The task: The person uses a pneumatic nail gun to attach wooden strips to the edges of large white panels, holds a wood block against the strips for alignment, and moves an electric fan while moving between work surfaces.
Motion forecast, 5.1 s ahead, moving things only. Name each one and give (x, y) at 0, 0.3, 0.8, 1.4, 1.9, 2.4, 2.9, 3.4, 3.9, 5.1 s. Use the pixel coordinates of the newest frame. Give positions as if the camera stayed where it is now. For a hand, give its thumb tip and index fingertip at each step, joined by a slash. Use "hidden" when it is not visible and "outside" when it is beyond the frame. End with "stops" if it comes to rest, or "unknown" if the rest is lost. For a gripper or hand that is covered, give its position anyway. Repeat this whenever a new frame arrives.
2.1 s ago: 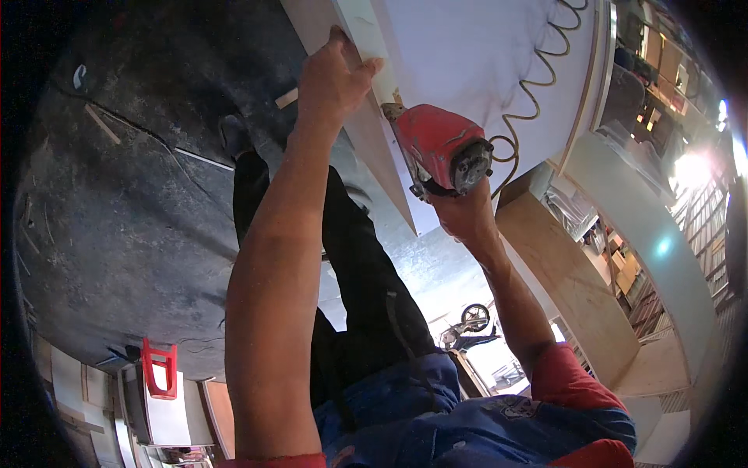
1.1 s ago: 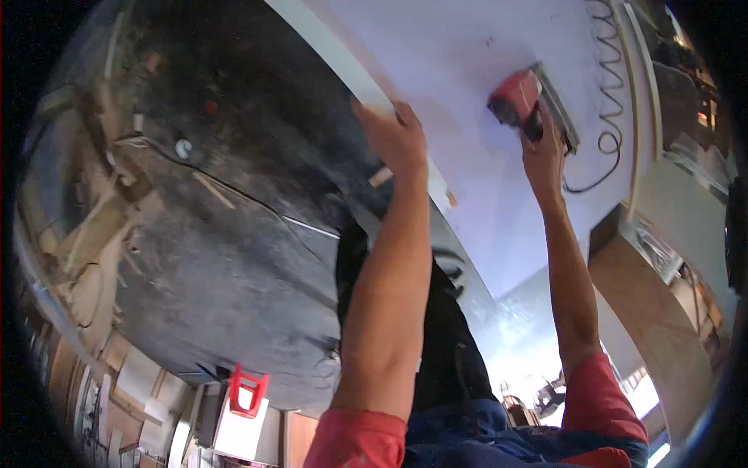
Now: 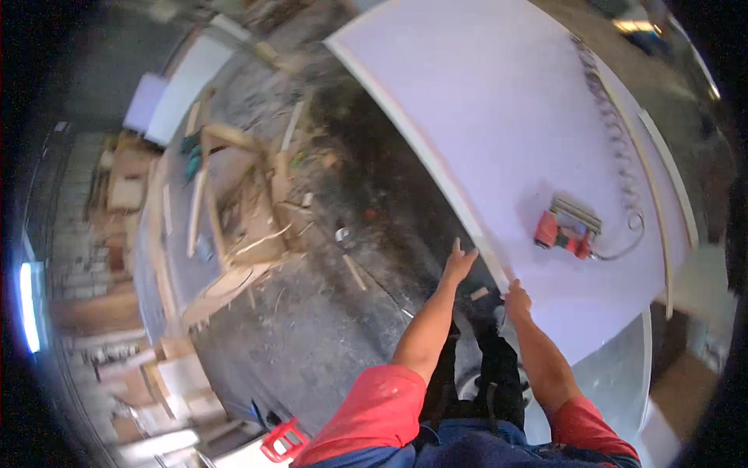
long white-faced wooden strip: (649, 181) (649, 181) (649, 181) (649, 181) (649, 181) (649, 181) (641, 202) (617, 267) (662, 233) (632, 174)
left hand: (475, 249)/(457, 237) (354, 348)/(348, 341) (366, 326)/(368, 323) (330, 267)/(330, 271) (439, 326)/(446, 316) (402, 355)/(398, 352) (392, 392)/(387, 389) (443, 342)/(442, 331) (644, 321)/(636, 263) (637, 389)/(647, 353)
right hand: (502, 295)/(512, 287) (521, 320)/(534, 314) (543, 357)/(544, 361) (444, 414)/(444, 416) (481, 427)/(480, 426) (598, 345)/(605, 346) (644, 305)/(656, 297) (578, 383)/(570, 377) (529, 444)/(544, 438) (523, 412)/(546, 396)

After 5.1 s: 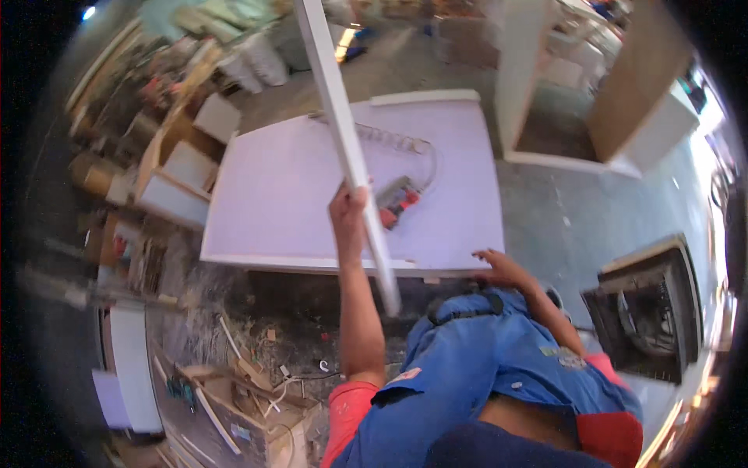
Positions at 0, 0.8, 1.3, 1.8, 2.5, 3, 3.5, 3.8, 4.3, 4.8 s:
long white-faced wooden strip: (349, 152) (487, 192) (489, 172) (412, 222) (352, 199) (442, 227) (462, 212) (470, 196) (483, 185) (484, 185)
left hand: (365, 188)/(368, 180) (478, 230)/(467, 229) (479, 226)/(472, 222) (460, 165)/(459, 162) (425, 87)/(408, 96) (437, 229)/(411, 239) (440, 273)/(433, 274) (458, 249)/(456, 253) (479, 226)/(479, 231) (487, 212)/(483, 223)
right hand: (475, 276)/(476, 255) (521, 120)/(515, 126) (512, 79)/(508, 75) (521, 107)/(515, 111) (476, 90)/(470, 105) (497, 86)/(494, 102) (516, 98)/(497, 90) (508, 92)/(497, 83) (498, 86)/(497, 86) (486, 88)/(482, 96)

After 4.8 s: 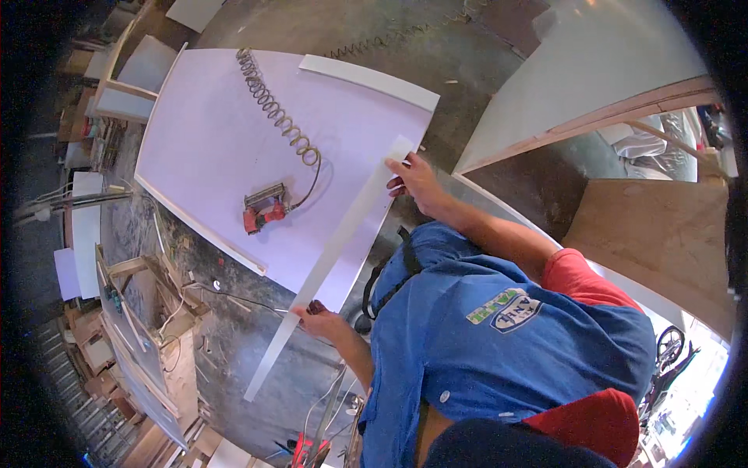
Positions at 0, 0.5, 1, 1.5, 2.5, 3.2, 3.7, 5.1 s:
long white-faced wooden strip: (320, 269) (371, 244) (386, 207) (394, 198) (394, 201) (394, 213) (385, 215) (368, 241)
left hand: (297, 304)/(299, 302) (334, 295)/(342, 294) (353, 260)/(364, 266) (355, 261)/(363, 264) (357, 260)/(366, 260) (349, 307)/(354, 304) (352, 301)/(353, 299) (365, 272)/(371, 269)
right hand: (388, 161)/(389, 158) (422, 144)/(426, 146) (421, 131)/(425, 131) (429, 127)/(434, 127) (430, 127)/(435, 126) (436, 120)/(440, 118) (434, 115)/(434, 116) (435, 159)/(448, 144)

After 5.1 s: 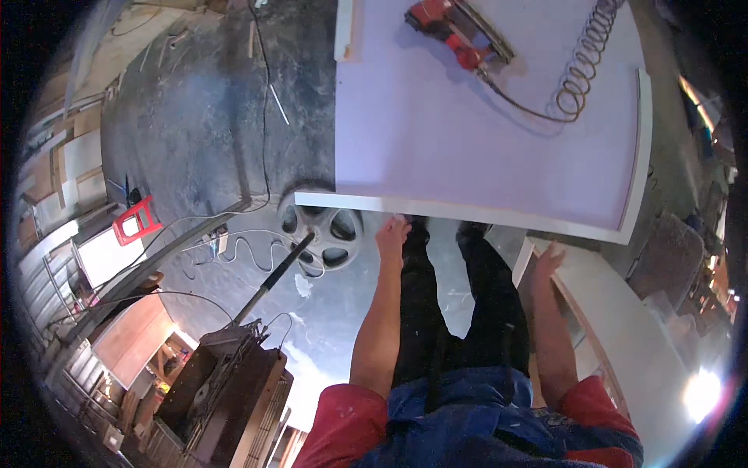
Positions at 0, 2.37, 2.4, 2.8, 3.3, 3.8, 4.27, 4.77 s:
square electric pedestal fan: (222, 398) (207, 399) (205, 406) (206, 374) (226, 439) (239, 456) (236, 457) (173, 412)
left hand: (397, 217)/(402, 219) (235, 461)/(216, 451) (232, 466)/(211, 457) (188, 453)/(182, 443) (205, 454)/(199, 439) (210, 457)/(204, 442) (210, 455)/(205, 441) (275, 408)/(275, 396)
right hand: (550, 242)/(563, 247) (320, 355)/(316, 325) (300, 363)/(295, 332) (248, 389)/(237, 349) (267, 403)/(258, 378) (286, 422)/(277, 399) (286, 417)/(275, 390) (421, 264)/(427, 242)

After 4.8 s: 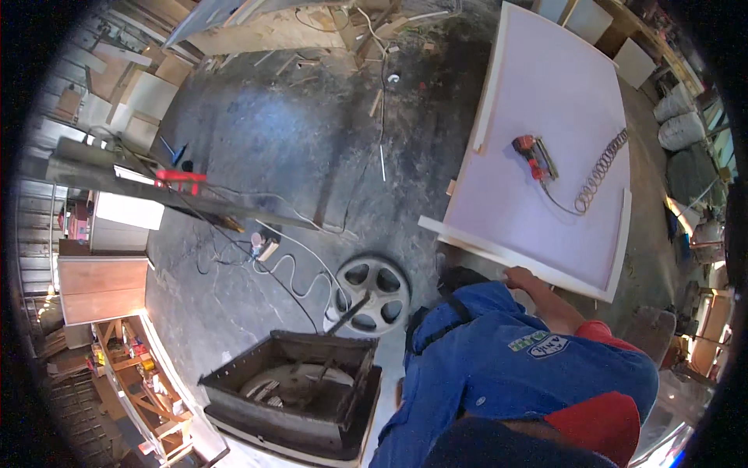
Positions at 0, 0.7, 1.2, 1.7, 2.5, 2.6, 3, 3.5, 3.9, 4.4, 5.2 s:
left hand: (326, 387)/(325, 378) (362, 271)/(363, 270) (303, 200)/(306, 205) (293, 156)/(297, 159) (325, 58)/(328, 61) (326, 53)/(329, 56) (307, 21)/(309, 25) (309, 19)/(311, 24) (317, 16)/(318, 22) (347, 5)/(346, 10) outside
right hand: (500, 283)/(503, 272) (491, 219)/(497, 216) (407, 184)/(412, 184) (415, 181)/(419, 189) (404, 95)/(406, 95) (388, 89)/(389, 90) (334, 57)/(338, 62) (304, 71)/(306, 76) (330, 85)/(328, 96) (411, 44)/(403, 57) outside

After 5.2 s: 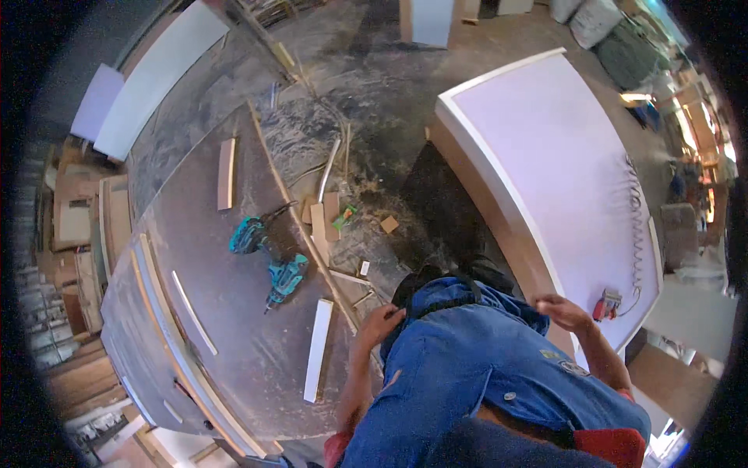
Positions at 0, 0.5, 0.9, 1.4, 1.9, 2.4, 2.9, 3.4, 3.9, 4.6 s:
short brown wood block: (227, 174) (227, 174) (227, 174) (227, 174) (227, 174) (210, 241) (432, 354) (466, 415) (485, 448) hidden
left hand: (402, 307)/(397, 307) (388, 321)/(394, 324) (454, 276)/(462, 274) (479, 238)/(485, 235) (365, 216)/(360, 226) (440, 258)/(436, 255) (514, 324)/(513, 330) (526, 290)/(523, 284) (540, 346)/(538, 343) (545, 373)/(545, 370)
right hand: (536, 297)/(529, 299) (439, 187)/(444, 196) (371, 116)/(382, 129) (339, 109)/(349, 119) (222, 171)/(207, 171) (230, 239)/(215, 222) (428, 344)/(414, 356) (432, 365)/(420, 365) (489, 446)/(478, 446) (493, 444)/(484, 445)

